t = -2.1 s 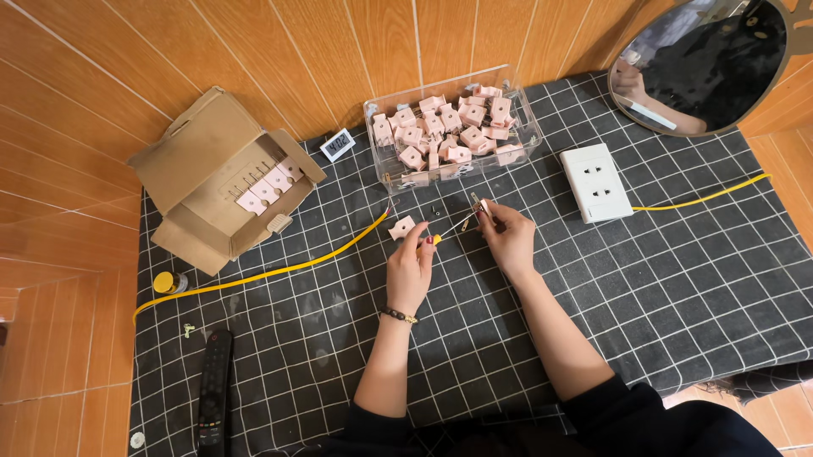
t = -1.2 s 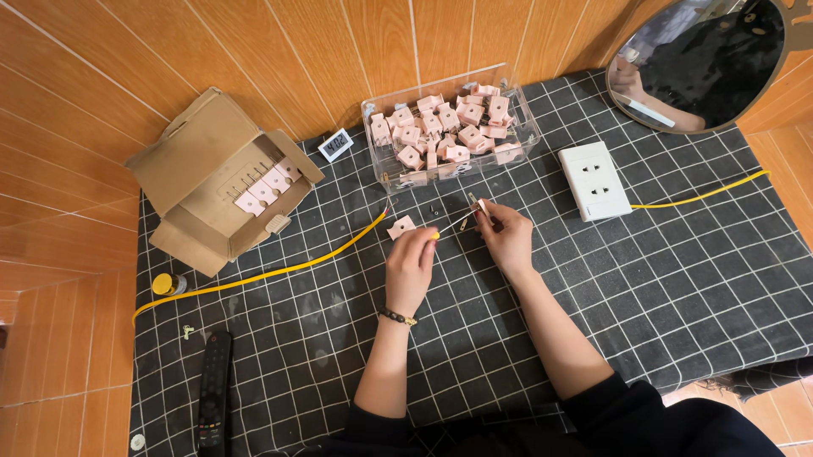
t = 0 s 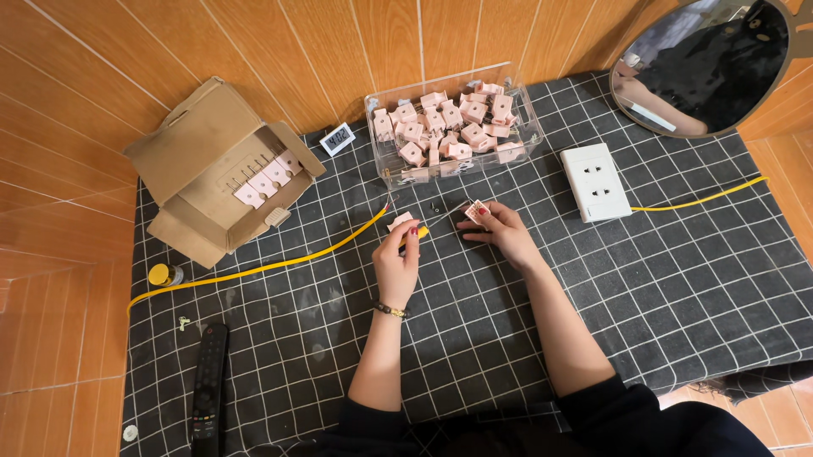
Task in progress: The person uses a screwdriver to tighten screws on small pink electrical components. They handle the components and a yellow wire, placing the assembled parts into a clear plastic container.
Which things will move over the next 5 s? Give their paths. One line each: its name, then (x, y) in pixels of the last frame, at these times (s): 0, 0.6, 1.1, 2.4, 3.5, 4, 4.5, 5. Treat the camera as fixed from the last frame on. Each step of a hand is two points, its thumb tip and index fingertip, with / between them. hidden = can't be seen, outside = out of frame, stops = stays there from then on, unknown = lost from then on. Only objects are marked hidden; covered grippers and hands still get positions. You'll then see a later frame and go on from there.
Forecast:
yellow-handled screwdriver: (424, 230) (420, 230) (417, 231) (404, 229) (425, 241) (426, 241) (389, 223) (429, 239)
pink plug body with prongs: (476, 212) (475, 215) (467, 228) (466, 220) (450, 240) (449, 242) (470, 215) (484, 205)
left hand: (415, 227)/(419, 217) (429, 229)/(424, 217) (429, 228)/(430, 220) (421, 225)/(424, 222) (431, 235)/(437, 234) (431, 236)/(437, 232) (404, 226)/(379, 207) (433, 241)/(434, 228)
right hand: (478, 210)/(466, 213) (472, 209)/(462, 213) (469, 221)/(450, 223) (467, 215)/(455, 219) (446, 235)/(440, 236) (441, 248)/(438, 239) (461, 214)/(462, 213) (476, 204)/(477, 199)

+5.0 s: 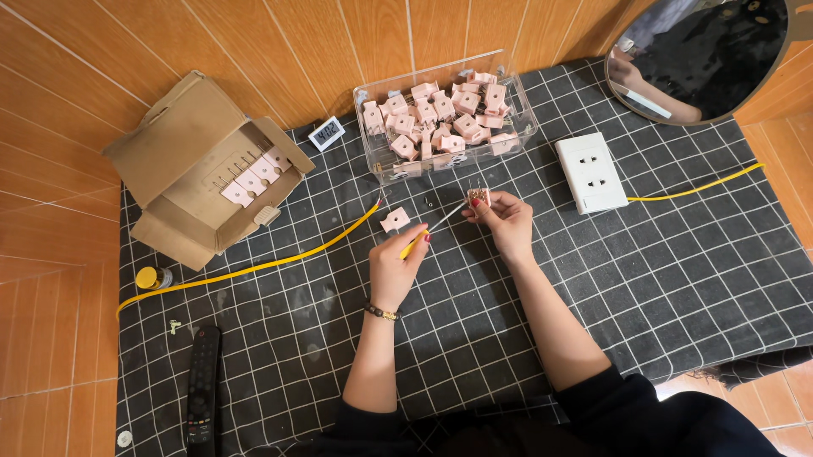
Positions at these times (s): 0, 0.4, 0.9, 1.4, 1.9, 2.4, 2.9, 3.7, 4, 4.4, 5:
yellow-handled screwdriver: (423, 235) (424, 234) (424, 233) (420, 230) (429, 233) (428, 228) (448, 259) stops
pink plug body with prongs: (479, 198) (476, 200) (474, 201) (474, 200) (477, 200) (486, 195) (498, 189) (477, 203) (470, 211) (454, 225) (447, 229)
pink plug cover: (394, 221) (394, 221) (394, 221) (394, 221) (394, 221) (394, 221) (394, 221) (416, 224) (421, 230) (443, 227) (444, 228)
left hand: (428, 236)/(428, 224) (424, 231)/(428, 226) (414, 226)/(427, 236) (420, 223)/(421, 221) (417, 226)/(419, 215) (425, 226)/(426, 218) (430, 233)/(433, 224) (428, 237)/(422, 218) (429, 236)/(424, 215) (449, 241)/(444, 224) (449, 243)/(446, 227)
right hand: (471, 197)/(472, 192) (466, 200)/(469, 192) (465, 201)/(468, 191) (460, 202)/(468, 191) (465, 200)/(470, 190) (475, 195)/(479, 187) (489, 184)/(488, 181) (470, 193)/(466, 192) (463, 197)/(457, 200) (452, 206)/(441, 216) (445, 227)/(435, 217)

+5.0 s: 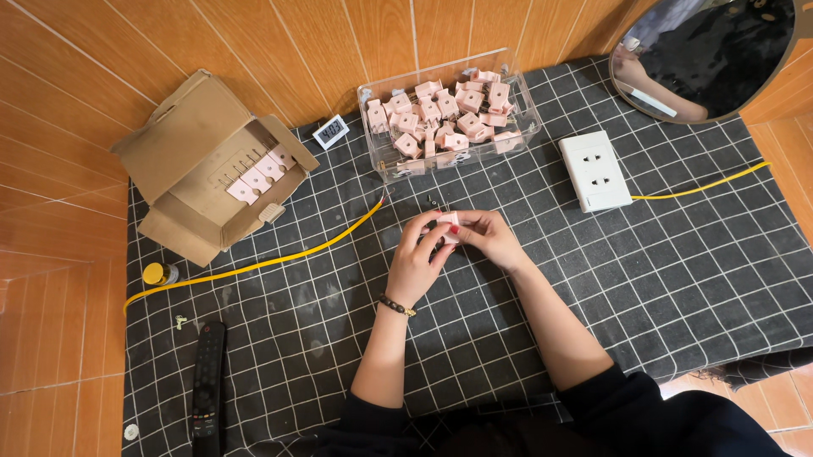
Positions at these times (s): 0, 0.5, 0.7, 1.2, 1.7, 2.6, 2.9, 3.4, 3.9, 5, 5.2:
pink plug body with prongs: (451, 227) (480, 196) (486, 194) (480, 198) (459, 212) (438, 221) (437, 220) (418, 220) (405, 219) (422, 221) (431, 223)
left hand: (453, 242)/(449, 226) (420, 218)/(418, 202) (438, 205)/(444, 188) (423, 226)/(424, 219) (418, 223)/(417, 220) (433, 220)/(434, 219) (439, 221)/(418, 212) (417, 211)/(394, 199) (403, 213)/(385, 198) (420, 219)/(420, 198) (427, 223)/(430, 199)
right hand: (448, 225)/(438, 215) (473, 194)/(471, 182) (478, 192)/(478, 180) (473, 195)/(473, 185) (450, 213)/(449, 200) (433, 236)/(433, 210) (434, 236)/(432, 207) (425, 244)/(423, 208) (428, 241)/(428, 225) (465, 211)/(468, 212) (466, 209)/(468, 211)

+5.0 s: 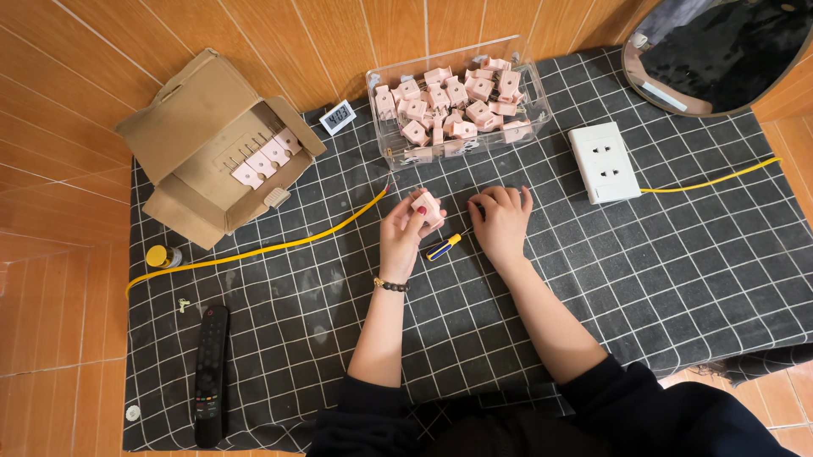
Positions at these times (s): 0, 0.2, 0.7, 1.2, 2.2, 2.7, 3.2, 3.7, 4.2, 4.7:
yellow-handled screwdriver: (455, 239) (455, 239) (455, 239) (455, 239) (455, 239) (455, 239) (460, 237) (427, 200) (456, 210) (456, 211)
pink plug body with prongs: (427, 208) (436, 211) (440, 215) (442, 216) (450, 220) (442, 214) (499, 177) (499, 174) (495, 175) (492, 177)
left hand: (425, 206)/(425, 186) (432, 210)/(435, 186) (438, 211)/(438, 184) (439, 213)/(438, 188) (449, 214)/(447, 190) (443, 208)/(437, 185) (450, 257)/(457, 216) (417, 210)/(414, 198) (446, 225)/(446, 209) (447, 226)/(445, 212)
right hand: (470, 200)/(473, 202) (471, 199)/(473, 200) (455, 204)/(452, 208) (452, 209)/(446, 214) (453, 211)/(449, 213) (449, 214)/(442, 212) (496, 176)/(492, 171) (494, 176)/(494, 170) (489, 179)/(491, 172) (485, 182)/(490, 172)

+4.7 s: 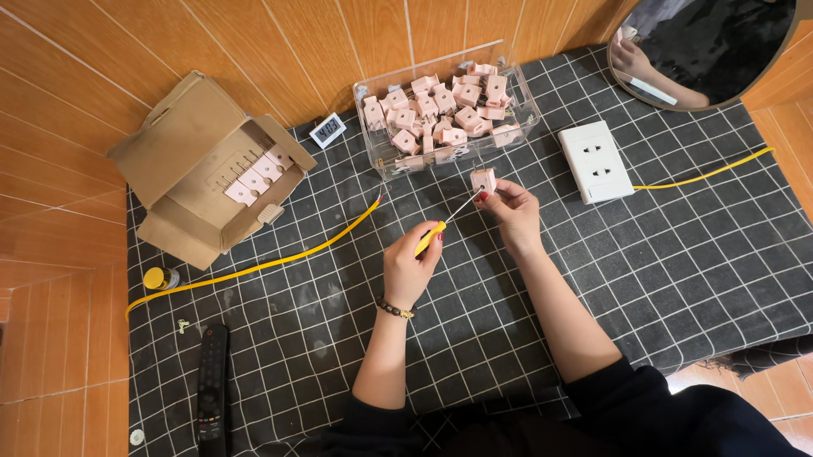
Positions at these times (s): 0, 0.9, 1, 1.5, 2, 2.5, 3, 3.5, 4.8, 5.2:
yellow-handled screwdriver: (441, 226) (436, 222) (434, 220) (435, 224) (434, 221) (436, 223) (434, 224) (437, 221) (436, 223) (420, 240)
pink plug body with prongs: (484, 182) (478, 191) (479, 189) (480, 189) (479, 189) (480, 188) (479, 189) (485, 186) (487, 184) (448, 217)
left hand: (441, 234)/(438, 220) (427, 221)/(430, 212) (429, 227)/(438, 223) (423, 224)/(423, 206) (430, 226)/(434, 209) (422, 222)/(421, 202) (431, 224)/(437, 213) (437, 224)/(428, 208) (438, 221)/(439, 207) (444, 227)/(428, 200)
right hand: (477, 188)/(482, 177) (470, 198)/(483, 184) (472, 198)/(485, 184) (472, 198)/(485, 184) (471, 198)/(482, 186) (471, 196)/(483, 184) (471, 196)/(482, 185) (476, 194)/(489, 182) (480, 195)/(493, 180) (439, 231)/(445, 209)

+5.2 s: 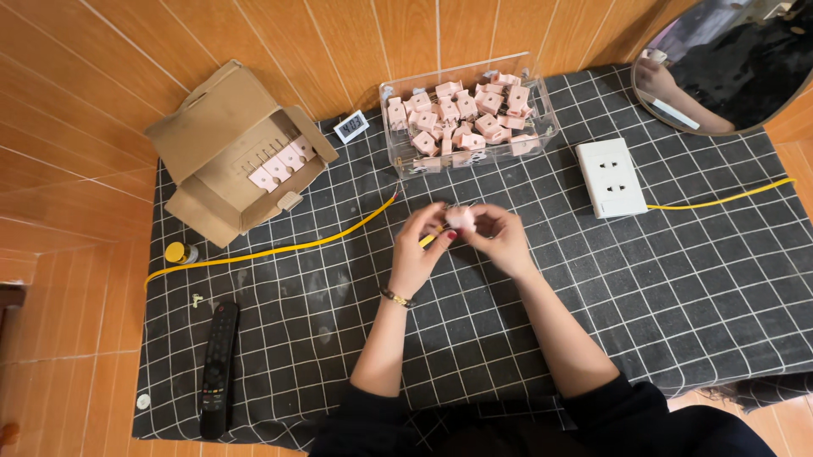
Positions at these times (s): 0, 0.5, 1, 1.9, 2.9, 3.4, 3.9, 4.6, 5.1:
yellow-handled screwdriver: (431, 237) (435, 231) (437, 230) (439, 229) (440, 228) (419, 217) (440, 225) stops
pink plug body with prongs: (460, 218) hidden hidden (252, 189) stops
pink two-pin plug: (396, 113) (396, 113) (396, 113) hidden (470, 223) (494, 203) (486, 199) (494, 197) (494, 196)
left hand: (454, 228)/(442, 200) (256, 184)/(239, 173) (248, 187)/(215, 165) (412, 90)/(411, 90) (432, 234)/(431, 216) (401, 226)/(410, 217) (440, 230)/(436, 220) stops
right hand: (450, 232)/(457, 211) (441, 245)/(438, 228) (447, 241)/(442, 233) (453, 232)/(449, 226) (475, 207)/(454, 222) (503, 190)/(482, 199) (498, 193)/(483, 192) (506, 186)/(493, 190) (507, 185)/(495, 190)

